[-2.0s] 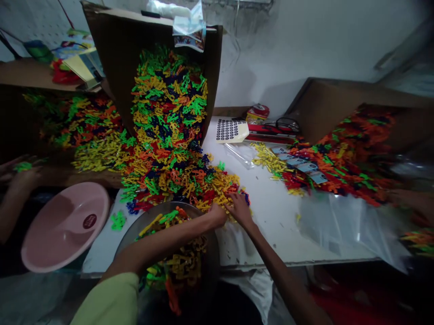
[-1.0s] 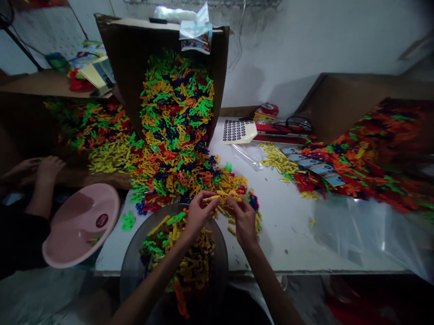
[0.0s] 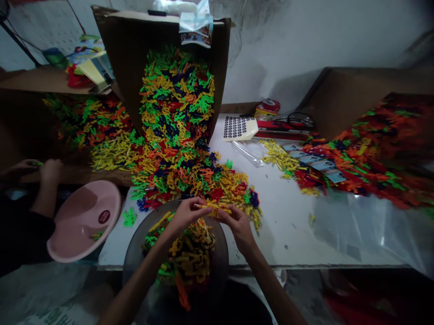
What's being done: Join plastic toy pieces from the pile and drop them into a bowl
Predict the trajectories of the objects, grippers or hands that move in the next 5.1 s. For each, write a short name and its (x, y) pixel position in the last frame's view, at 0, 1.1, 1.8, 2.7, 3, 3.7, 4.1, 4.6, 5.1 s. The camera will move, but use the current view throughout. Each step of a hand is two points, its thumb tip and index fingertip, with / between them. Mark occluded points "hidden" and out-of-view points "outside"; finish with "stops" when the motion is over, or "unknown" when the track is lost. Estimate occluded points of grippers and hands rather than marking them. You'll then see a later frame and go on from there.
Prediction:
yellow plastic toy body: hidden (237, 183) (219, 197) (218, 208) (215, 211) (203, 222) hidden hidden hidden
yellow plastic peg: hidden (216, 178) (206, 191) (206, 203) (204, 206) (191, 216) hidden hidden hidden
orange plastic toy body: hidden hidden hidden hidden hidden hidden (240, 192) (246, 186) (221, 197)
yellow plastic peg: hidden hidden hidden hidden hidden hidden hidden (220, 181) (208, 195)
left hand: (213, 208)/(206, 211) (218, 179)/(222, 179) (210, 193)/(210, 188) (211, 208)/(211, 204) (209, 209)/(208, 209) (198, 220)/(200, 217) (224, 201)/(224, 199) (224, 182)/(225, 183) (213, 198)/(209, 194)
right hand: (218, 211)/(217, 209) (233, 182)/(231, 184) (212, 200)/(209, 205) (209, 215)/(217, 229) (206, 219)/(215, 234) (196, 233)/(198, 239) (237, 196)/(235, 192) (239, 188)/(236, 192) (222, 198)/(218, 197)

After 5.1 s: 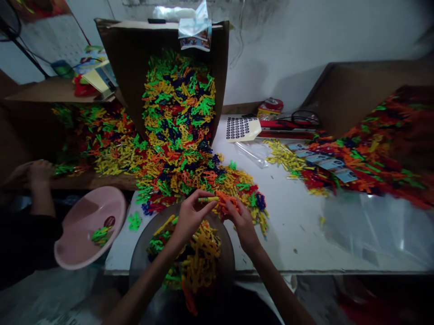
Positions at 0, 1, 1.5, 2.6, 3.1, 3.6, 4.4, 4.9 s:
orange plastic toy body: (226, 200) (213, 218) (190, 261) (190, 261) (190, 261) (190, 261) hidden hidden
yellow plastic peg: (212, 199) (196, 217) hidden hidden hidden hidden hidden hidden
green plastic toy body: hidden hidden hidden (229, 196) (229, 196) (217, 218) (202, 248) (202, 248)
yellow plastic peg: hidden hidden hidden (212, 194) (213, 195) (203, 213) hidden hidden
left hand: (218, 202)/(213, 198) (204, 223)/(201, 220) (221, 193)/(224, 191) (215, 196)/(213, 193) (216, 198)/(213, 195) (206, 218)/(203, 217) (224, 192)/(225, 190) (215, 195)/(216, 194)
right hand: (227, 201)/(222, 200) (213, 222)/(211, 226) (244, 191)/(240, 183) (224, 201)/(228, 200) (223, 201)/(226, 204) (213, 226)/(211, 224) (233, 198)/(230, 198) (228, 198)/(230, 203)

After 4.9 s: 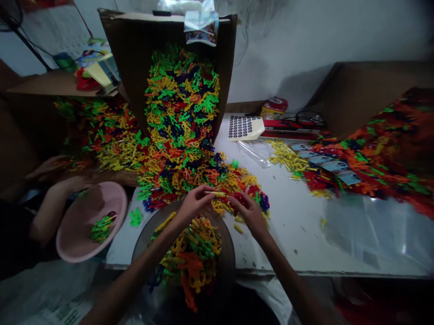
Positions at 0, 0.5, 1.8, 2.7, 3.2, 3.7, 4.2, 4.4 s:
red plastic toy body: (235, 198) (237, 204) (235, 207) hidden hidden hidden hidden hidden
yellow plastic peg: (217, 193) (221, 201) (220, 203) hidden hidden hidden hidden hidden
yellow plastic toy body: hidden hidden hidden hidden hidden (248, 194) (238, 194) (236, 199)
yellow plastic peg: hidden hidden hidden hidden hidden (229, 182) (220, 193) (220, 195)
left hand: (217, 193)/(217, 193) (223, 200)/(220, 200) (222, 205)/(220, 205) (188, 192)/(186, 198) (230, 191)/(232, 190) (231, 183)/(230, 184) (221, 195)/(218, 194) (226, 200)/(222, 197)
right hand: (229, 197)/(231, 202) (232, 205)/(232, 206) (230, 208)/(231, 210) (220, 222)/(217, 222) (234, 184)/(236, 184) (252, 190)/(250, 194) (235, 200)/(236, 202) (232, 204)/(233, 205)

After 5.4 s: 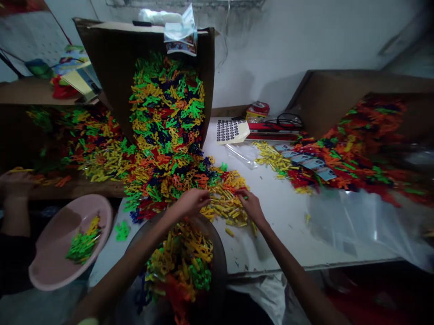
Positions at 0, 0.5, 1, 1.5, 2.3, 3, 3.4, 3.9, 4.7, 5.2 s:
orange plastic toy body: hidden (229, 191) (227, 192) (217, 200) (224, 196) (230, 192) (226, 200) (228, 201) (230, 209) (231, 208)
left hand: (209, 200)/(207, 203) (217, 203)/(219, 203) (210, 189)/(212, 190) (211, 197)/(210, 196) (215, 193)/(213, 191) (213, 193)/(212, 193) (224, 203)/(223, 203) (227, 205)/(226, 203) (223, 217)/(228, 214) (222, 216)/(228, 213)
right hand: (239, 195)/(234, 193) (231, 196)/(231, 197) (231, 196)/(230, 198) (219, 198)/(215, 198) (229, 188)/(219, 191) (228, 192)/(223, 195) (228, 190)/(220, 194) (233, 192)/(226, 200) (230, 196)/(227, 205) (230, 197)/(226, 204)

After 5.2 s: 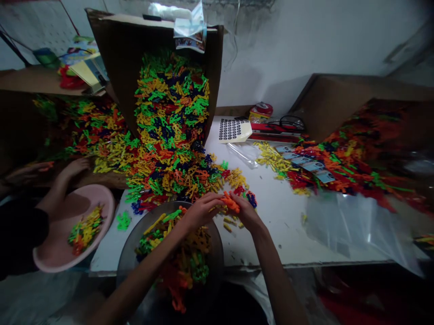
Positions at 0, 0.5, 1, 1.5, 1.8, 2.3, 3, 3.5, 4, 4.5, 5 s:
orange plastic toy body: (231, 203) (232, 204) (229, 192) (222, 193) (219, 196) (213, 202) (210, 206) (184, 247) hidden hidden hidden
yellow plastic peg: hidden hidden (215, 188) (210, 190) (209, 195) (204, 199) (199, 203) hidden hidden hidden hidden
orange plastic toy body: hidden hidden hidden hidden hidden hidden hidden hidden (237, 202) (221, 200) (222, 201)
yellow plastic peg: hidden hidden hidden hidden hidden hidden hidden hidden hidden (207, 191) (208, 200)
left hand: (222, 210)/(228, 207) (216, 202)/(215, 200) (218, 188)/(217, 186) (214, 191)/(214, 188) (213, 196)/(212, 193) (208, 200)/(205, 200) (205, 206)/(202, 205) (184, 184)/(181, 189) (215, 197)/(216, 199) (208, 192)/(207, 190) (208, 204)/(208, 199)
right hand: (230, 193)/(226, 200) (234, 194)/(226, 200) (224, 196)/(223, 196) (220, 198)/(217, 199) (219, 200)/(215, 201) (214, 205)/(211, 211) (211, 210)/(210, 216) (229, 206)/(227, 201) (236, 205)/(234, 205) (219, 201)/(218, 200) (218, 203)/(216, 204)

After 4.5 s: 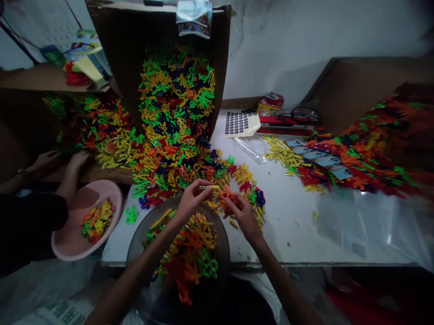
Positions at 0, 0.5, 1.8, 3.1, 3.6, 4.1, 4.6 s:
yellow plastic peg: (212, 187) (214, 197) hidden hidden hidden hidden hidden
dark blue plastic toy body: (260, 197) (260, 197) (259, 193) (231, 188) (231, 194) (202, 226) hidden
left hand: (214, 188)/(212, 186) (214, 201)/(214, 196) (214, 196)/(213, 194) (219, 187)/(217, 184) (221, 190)/(218, 190) (196, 221)/(198, 216) (214, 190)/(216, 192)
right hand: (225, 198)/(224, 197) (224, 200)/(222, 200) (252, 189)/(257, 188) (225, 188)/(227, 187) (226, 198)/(225, 190) (220, 213)/(212, 208) (220, 205)/(219, 201)

